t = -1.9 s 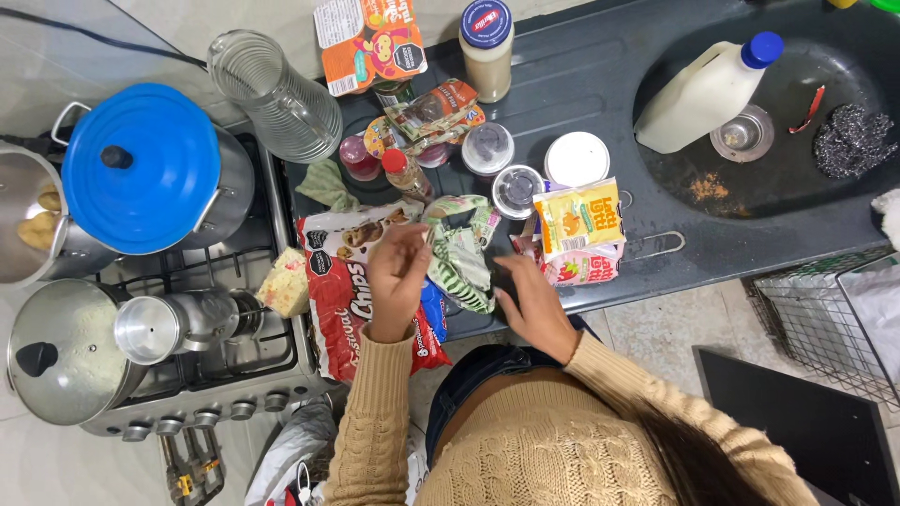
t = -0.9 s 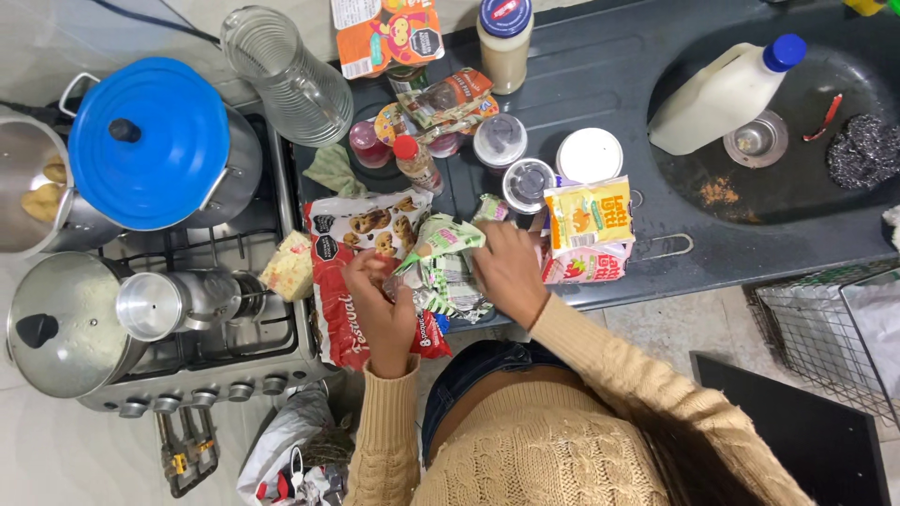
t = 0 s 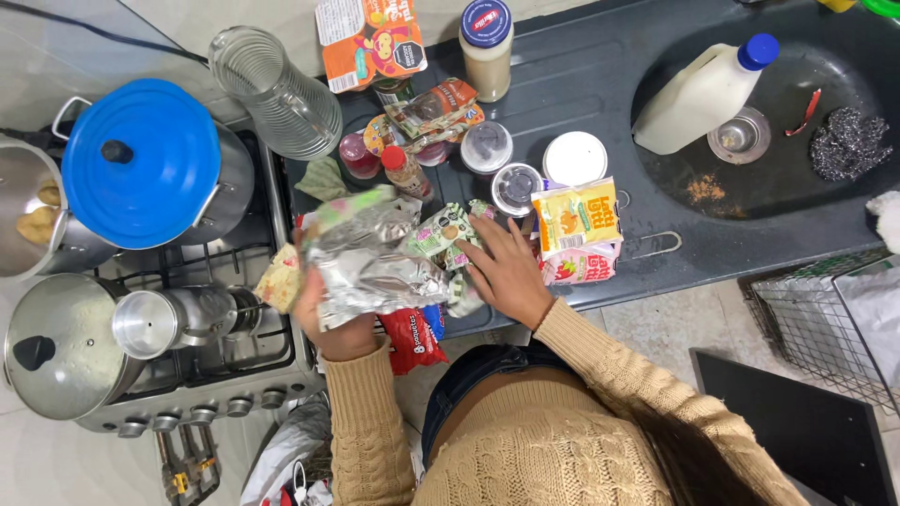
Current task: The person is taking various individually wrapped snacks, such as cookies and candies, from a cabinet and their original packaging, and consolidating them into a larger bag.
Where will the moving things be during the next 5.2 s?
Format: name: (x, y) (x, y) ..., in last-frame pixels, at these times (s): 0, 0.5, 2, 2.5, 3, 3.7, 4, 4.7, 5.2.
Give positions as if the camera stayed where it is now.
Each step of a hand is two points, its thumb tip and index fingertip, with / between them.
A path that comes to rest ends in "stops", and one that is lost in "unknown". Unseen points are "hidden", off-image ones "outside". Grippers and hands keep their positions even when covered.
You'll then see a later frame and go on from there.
green and silver foil bag: (371, 261) (274, 245) (604, 64) (585, 78) stops
large red Mini Chips bag: (401, 330) (401, 330) (401, 330) (401, 330) (322, 299) (259, 324) (233, 327) (253, 329) (262, 335)
left hand: (318, 259)/(303, 224) (267, 287)/(265, 266) (474, 245)/(433, 224) (419, 291)/(398, 274) (310, 304)/(299, 287) (256, 243)/(284, 221) (283, 294)/(312, 254) (316, 289)/(326, 244) (328, 283)/(323, 257)
right hand: (468, 264)/(455, 243) (466, 262)/(457, 239) (640, 118)/(639, 114) (568, 195)/(557, 187) (368, 259)/(359, 249) (313, 300)/(309, 298) (306, 300)/(314, 293) (337, 333)/(339, 329) (321, 305)/(345, 299)

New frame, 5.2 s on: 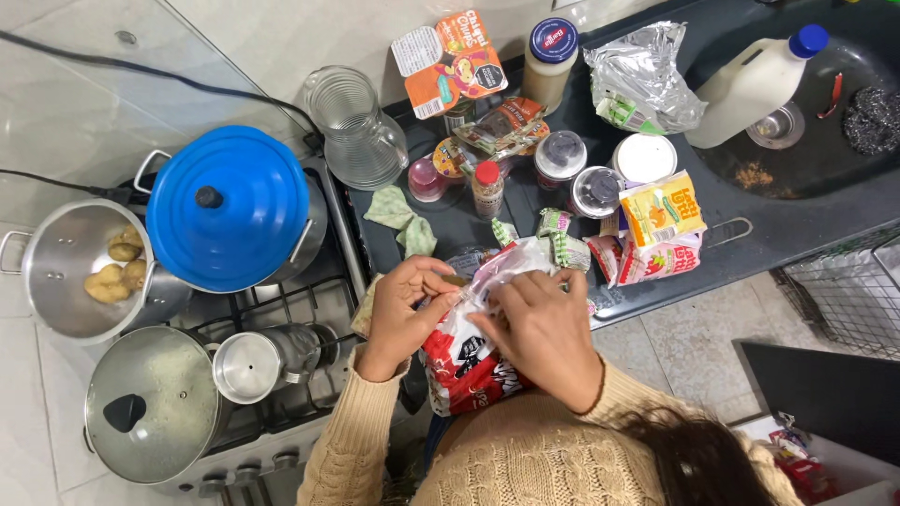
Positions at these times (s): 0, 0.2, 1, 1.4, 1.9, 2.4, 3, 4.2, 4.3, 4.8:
large red Mini Chips bag: (471, 342) (467, 340) (467, 337) (466, 336) (468, 335) (470, 330) (472, 318) (469, 317) stops
left hand: (460, 297)/(454, 271) (456, 290)/(450, 266) (461, 303)/(482, 263) (462, 301)/(481, 282) (474, 306)/(490, 277) (460, 267)/(444, 264) (430, 234)/(419, 203) (401, 291)/(368, 262) (412, 296)/(348, 274) (407, 313)/(373, 298)
right hand: (472, 315)/(494, 308) (478, 309)/(488, 311) (480, 314)/(487, 317) (481, 310)/(488, 312) (488, 321)/(499, 326) (509, 342)/(504, 343) (497, 348)/(507, 345) (516, 309)/(514, 322) (523, 277)/(515, 297) (539, 204)/(544, 226)

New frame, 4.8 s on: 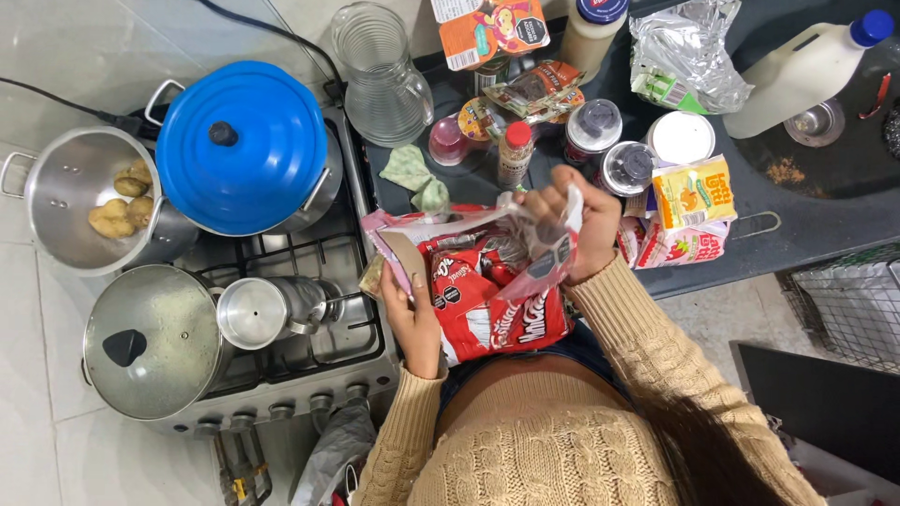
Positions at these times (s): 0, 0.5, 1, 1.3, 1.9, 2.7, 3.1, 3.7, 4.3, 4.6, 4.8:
large red Mini Chips bag: (481, 281) (446, 287) (439, 286) (449, 287) (461, 264) (448, 271) (449, 268) (447, 264) (449, 265) (439, 271) (436, 271)
small red Mini Chips packet: hidden (433, 270) (433, 270) (434, 265) (578, 232) hidden hidden hidden hidden hidden hidden
small red Mini Chips packet: hidden hidden hidden hidden (438, 244) (563, 204) (581, 182) (581, 182) hidden hidden hidden
small red Mini Chips packet: hidden hidden hidden hidden hidden (438, 240) (438, 240) (472, 225) (569, 168) stops
left hand: (419, 278)/(385, 260) (346, 272)/(307, 236) (373, 267)/(345, 231) (384, 268)/(352, 229) (397, 267)/(352, 224) (394, 259)/(350, 218) (399, 261)/(355, 222) (396, 255)/(354, 214) (405, 259)/(362, 216) (388, 263)/(344, 225) (384, 263)/(340, 227)
right hand: (573, 176)/(574, 199) (543, 246)/(543, 238) (473, 256)/(473, 239) (439, 265)/(450, 241) (558, 219)/(580, 179) (565, 205)/(595, 184) (490, 240)/(506, 214) (480, 250)/(497, 213) (472, 229)/(476, 208) (467, 280)/(483, 274) (492, 296)/(499, 289)

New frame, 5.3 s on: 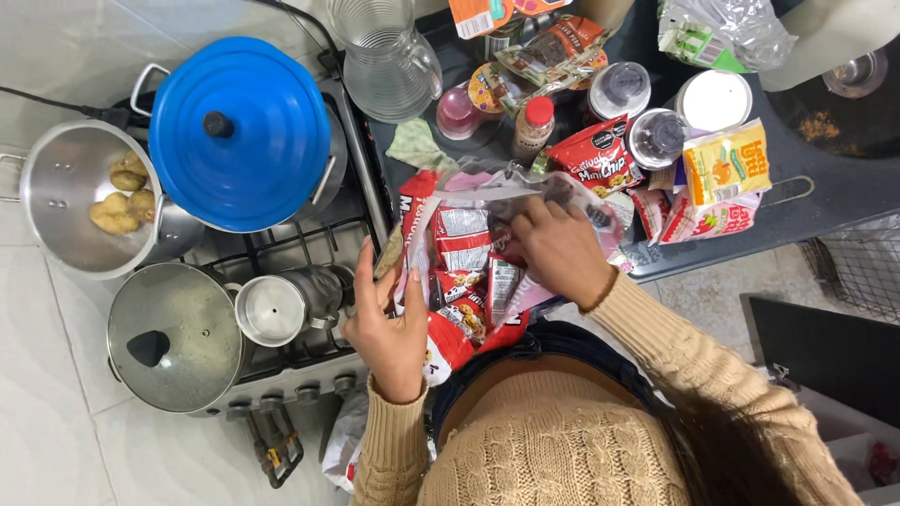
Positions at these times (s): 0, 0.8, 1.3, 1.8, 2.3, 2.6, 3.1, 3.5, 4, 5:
large red Mini Chips bag: (467, 274) (469, 273) (482, 277) (484, 270) (494, 265) (501, 263) (490, 270) (502, 264) (504, 266) (505, 257)
small red Mini Chips packet: (506, 242) (622, 204) (630, 214) (645, 218) hidden hidden hidden hidden hidden hidden
small red Mini Chips packet: (501, 288) (501, 288) (501, 288) (493, 294) (694, 177) (660, 208) (660, 208) hidden hidden hidden
small red Mini Chips packet: hidden (473, 258) (473, 258) (473, 258) (473, 258) (473, 258) (470, 251) (646, 182) (662, 180) (662, 180)
small red Mini Chips packet: hidden hidden hidden hidden hidden hidden hidden (501, 245) (495, 240) (677, 133)
left hand: (411, 270)/(365, 238) (399, 273)/(351, 242) (420, 275)/(368, 237) (427, 275)/(381, 241) (434, 272)/(388, 238) (437, 272)/(391, 237) (434, 269)/(389, 236) (436, 265)/(391, 229) (442, 267)/(398, 233) (433, 262)/(385, 227)
right hand: (512, 246)/(518, 231) (649, 182)/(634, 183) (641, 197)/(641, 180) (491, 279)/(499, 270) (714, 171)/(708, 159) (673, 164)/(689, 131) (477, 248)/(479, 219) (666, 216)/(658, 217) (498, 275)/(498, 254) (670, 177)/(701, 105)

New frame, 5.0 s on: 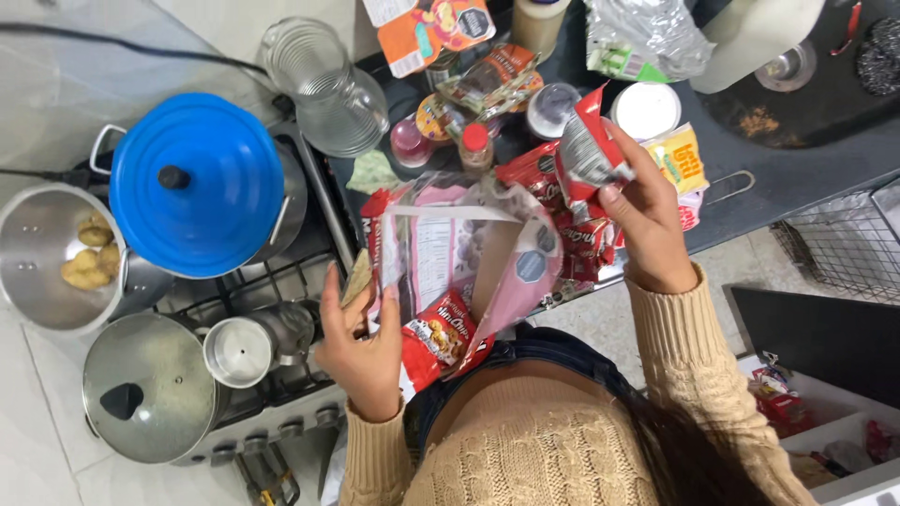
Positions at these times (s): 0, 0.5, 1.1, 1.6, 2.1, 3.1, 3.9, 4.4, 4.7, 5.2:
green and silver foil bag: (644, 38) (644, 38) (644, 38) (644, 38) (644, 38) (572, 109) outside outside outside outside
large red Mini Chips bag: (453, 281) (442, 282) (433, 284) (426, 285) (392, 303) (496, 280) (390, 433) outside outside outside
small red Mini Chips packet: (591, 152) (572, 124) stops
small red Mini Chips packet: (442, 332) (442, 332) (416, 313) (634, 137) (636, 149) hidden (624, 168) stops
left hand: (385, 292)/(331, 265) (385, 289)/(333, 264) (370, 287)/(319, 265) (360, 295)/(311, 274) (331, 308)/(281, 289) (425, 286)/(383, 272) outside outside outside outside
right hand: (589, 192)/(606, 126) (481, 274)/(480, 251) (427, 326)/(426, 294) (624, 130)/(649, 135) (659, 130)/(666, 111) (584, 301)/(564, 263) outside outside outside outside

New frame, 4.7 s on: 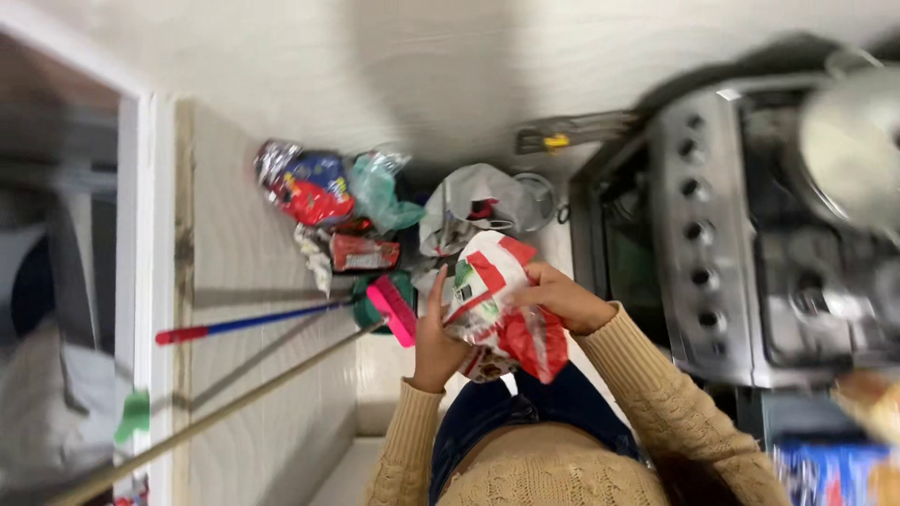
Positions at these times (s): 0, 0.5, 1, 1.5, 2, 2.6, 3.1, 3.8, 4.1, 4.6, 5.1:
green and silver foil bag: (467, 285) (338, 184) hidden hidden hidden hidden hidden hidden hidden hidden hidden
large red Mini Chips bag: (499, 309) (372, 213) (324, 212) (360, 229) (362, 225) (363, 228) (363, 228) (363, 228) (363, 228) hidden hidden
wrapped butter block: (872, 401) (872, 401) (872, 401) (872, 401) (872, 401) (872, 401) (872, 401) (872, 401) (872, 401) outside outside
left hand: (486, 333)/(442, 265) (358, 230)/(311, 201) (326, 217)/(309, 210) (358, 237)/(347, 240) (358, 235)/(346, 232) (315, 242)/(328, 233) (349, 264)/(367, 218) (614, 391)/(656, 303) (685, 448)/(739, 424) outside outside
right hand: (503, 301)/(499, 297) (370, 262)/(352, 215) (343, 222)/(317, 198) (360, 231)/(347, 216) (360, 223)/(349, 212) (333, 225)/(327, 225) (365, 182)/(356, 161) (633, 406)/(618, 354) (692, 493)/(710, 476) outside outside

